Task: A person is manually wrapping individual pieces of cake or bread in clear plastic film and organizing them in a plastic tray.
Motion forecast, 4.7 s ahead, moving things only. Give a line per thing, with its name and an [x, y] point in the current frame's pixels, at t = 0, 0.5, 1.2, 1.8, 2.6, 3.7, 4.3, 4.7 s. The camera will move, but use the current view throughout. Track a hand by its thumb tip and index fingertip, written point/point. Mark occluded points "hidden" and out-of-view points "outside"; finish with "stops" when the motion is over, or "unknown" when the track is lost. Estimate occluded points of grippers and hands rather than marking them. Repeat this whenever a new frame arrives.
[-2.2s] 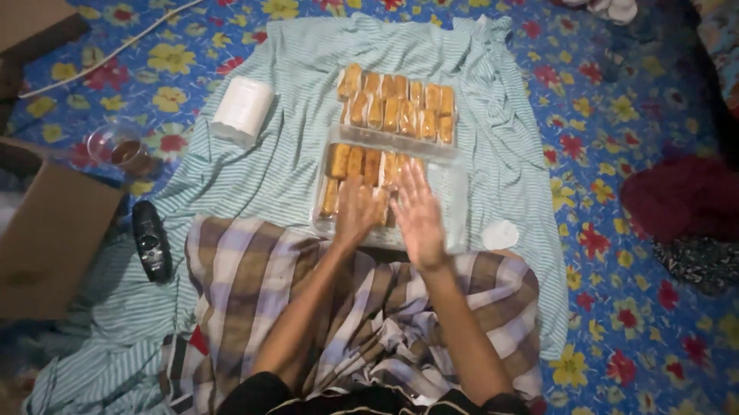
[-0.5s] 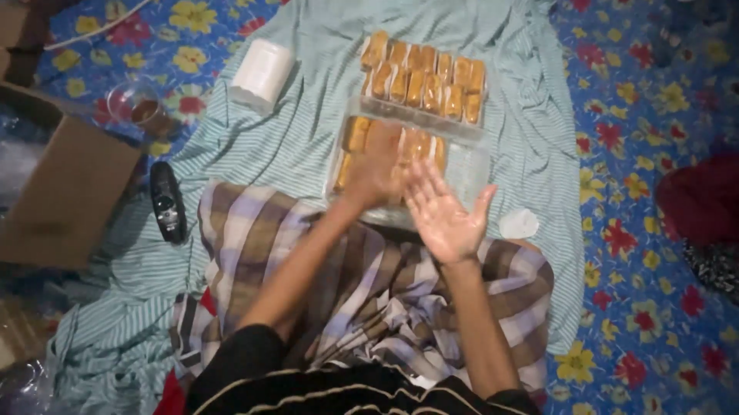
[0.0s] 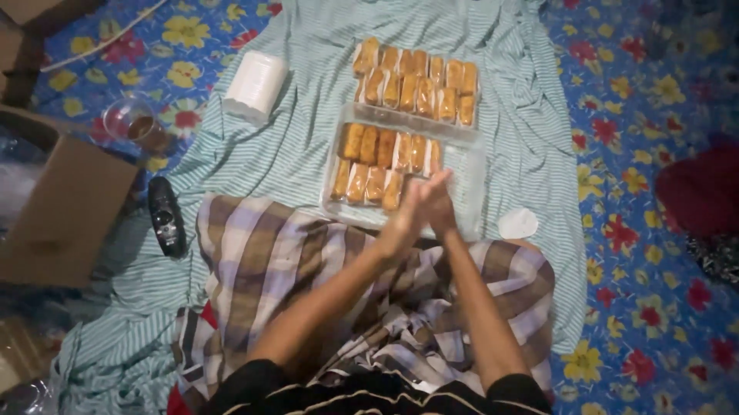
left hand: [412, 182]/[448, 166] [390, 175]/[380, 151] [438, 229]/[445, 193] [391, 186]/[441, 171] [420, 233]/[429, 194] [391, 175]/[419, 169] [369, 177]/[364, 179] [366, 178]/[366, 174]
right hand: [473, 189]/[422, 161] [459, 198]/[421, 164] [476, 196]/[424, 192] [410, 209]/[425, 166] [399, 246]/[425, 186] [415, 203]/[434, 169] [492, 230]/[512, 212] [475, 227]/[492, 217]

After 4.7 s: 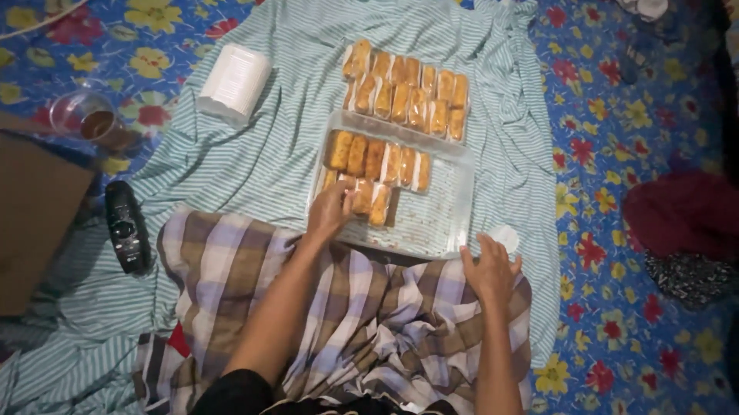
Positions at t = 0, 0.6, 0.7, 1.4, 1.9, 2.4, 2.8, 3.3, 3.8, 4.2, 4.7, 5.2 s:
plastic-wrapped golden pastry: [456, 124] [456, 124] [456, 124] [456, 124] [456, 124] [456, 124] [456, 113] [457, 116] [455, 150] [426, 210] [430, 225] [432, 222]
left hand: [353, 193]/[353, 188] [354, 200]/[349, 203] [350, 200]/[349, 196] [353, 209]/[350, 209] [357, 206]/[354, 206] [357, 199]/[356, 200] [358, 195]/[358, 197] [357, 194]/[358, 196] [359, 193]/[359, 193] [373, 219]/[372, 211] [394, 248]/[394, 250] [395, 248]/[393, 239]
right hand: [462, 247]/[477, 237] [463, 248]/[476, 239] [464, 249]/[475, 240] [466, 233]/[477, 217] [444, 177]/[451, 164] [442, 130]/[452, 122] [430, 124]/[444, 125] [427, 127]/[442, 124] [448, 151]/[446, 147] [420, 209]/[418, 200] [423, 222]/[424, 214] [424, 219]/[428, 212]

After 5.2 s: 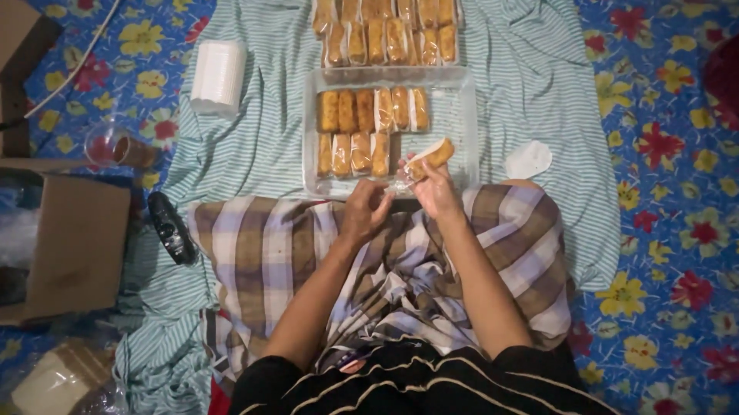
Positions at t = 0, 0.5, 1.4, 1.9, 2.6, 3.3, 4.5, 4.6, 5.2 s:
left hand: [392, 195]/[387, 186] [398, 199]/[395, 203] [386, 197]/[387, 181] [379, 184]/[377, 183] [386, 187]/[389, 182] [400, 198]/[399, 193] [389, 194]/[392, 171] [386, 193]/[389, 172] [388, 203]/[392, 196]
right hand: [422, 158]/[427, 150] [423, 158]/[427, 153] [425, 159]/[433, 155] [423, 158]/[428, 154] [426, 156]/[431, 150] [434, 154]/[439, 147] [437, 153]/[425, 151] [438, 153]/[427, 152] [448, 159]/[431, 154]

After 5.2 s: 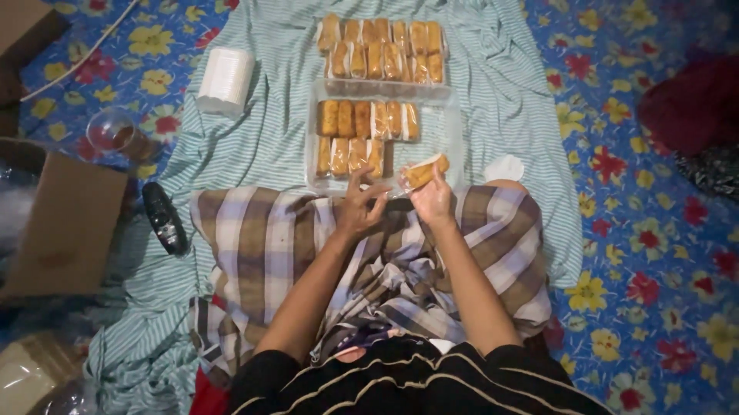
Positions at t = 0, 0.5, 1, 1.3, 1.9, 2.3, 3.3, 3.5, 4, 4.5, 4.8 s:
left hand: [386, 194]/[389, 187] [390, 200]/[395, 192] [395, 202]/[398, 176] [397, 199]/[400, 170] [397, 197]/[401, 172] [400, 201]/[402, 174] [391, 190]/[387, 177] [388, 188]/[385, 182] [390, 191]/[383, 181] [389, 193]/[389, 185] [391, 194]/[391, 189]
right hand: [436, 161]/[421, 159] [436, 162]/[419, 160] [438, 161]/[418, 159] [428, 157]/[414, 155] [404, 180]/[419, 162] [397, 185]/[419, 163] [394, 188]/[416, 166] [393, 188]/[416, 165] [394, 188]/[417, 164] [390, 194]/[414, 165] [390, 194]/[414, 169]

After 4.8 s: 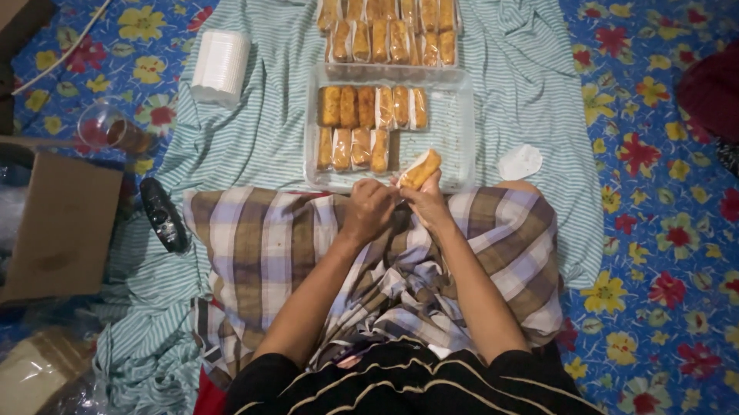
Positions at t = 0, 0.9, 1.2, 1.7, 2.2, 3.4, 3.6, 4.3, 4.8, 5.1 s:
plastic-wrapped golden pastry: [420, 171] [429, 165] [425, 166] [431, 166] [431, 162] [418, 169] [413, 170] [397, 175] [395, 176] [404, 171]
left hand: [395, 197]/[395, 192] [400, 198]/[396, 197] [395, 191]/[392, 186] [393, 192]/[391, 194] [395, 192]/[395, 193] [381, 184]/[382, 185] [381, 186]/[382, 173] [383, 183]/[388, 163] [383, 184]/[389, 164] [385, 188]/[394, 177]
right hand: [394, 196]/[420, 169] [403, 180]/[430, 160] [399, 184]/[425, 162] [406, 179]/[430, 160] [403, 177]/[430, 159] [396, 190]/[420, 163] [391, 196]/[414, 161] [384, 206]/[396, 160] [383, 206]/[394, 157] [389, 199]/[403, 156]

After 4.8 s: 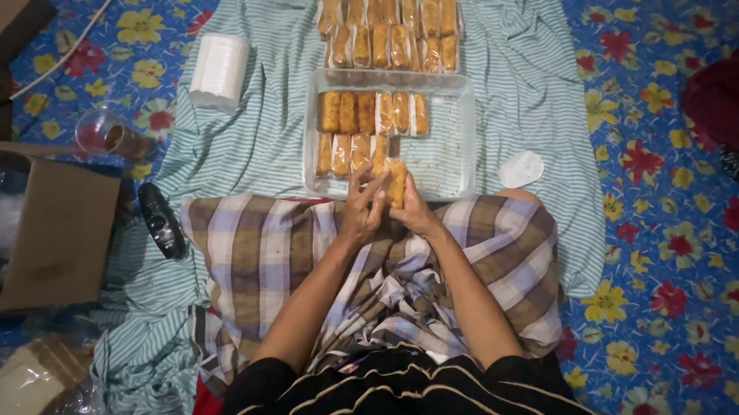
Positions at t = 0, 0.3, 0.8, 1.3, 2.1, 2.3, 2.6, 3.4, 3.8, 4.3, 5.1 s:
plastic-wrapped golden pastry: [395, 183] [404, 178] [400, 183] [394, 185] [386, 191] [383, 192] [385, 194] [381, 195] [381, 199] [380, 200] [404, 176]
left hand: [383, 193]/[388, 172] [384, 197]/[394, 186] [383, 198]/[389, 182] [382, 193]/[384, 171] [378, 192]/[375, 170] [377, 192]/[374, 172] [382, 196]/[381, 176] [370, 185]/[372, 174] [372, 190]/[376, 179] [368, 188]/[373, 179] [371, 183]/[365, 172]
right hand: [383, 213]/[394, 163] [389, 206]/[404, 162] [383, 213]/[397, 165] [384, 218]/[391, 166] [378, 221]/[386, 169] [378, 221]/[386, 170] [380, 221]/[383, 170] [379, 222]/[380, 174] [383, 223]/[383, 177] [381, 225]/[379, 178] [387, 205]/[409, 160]

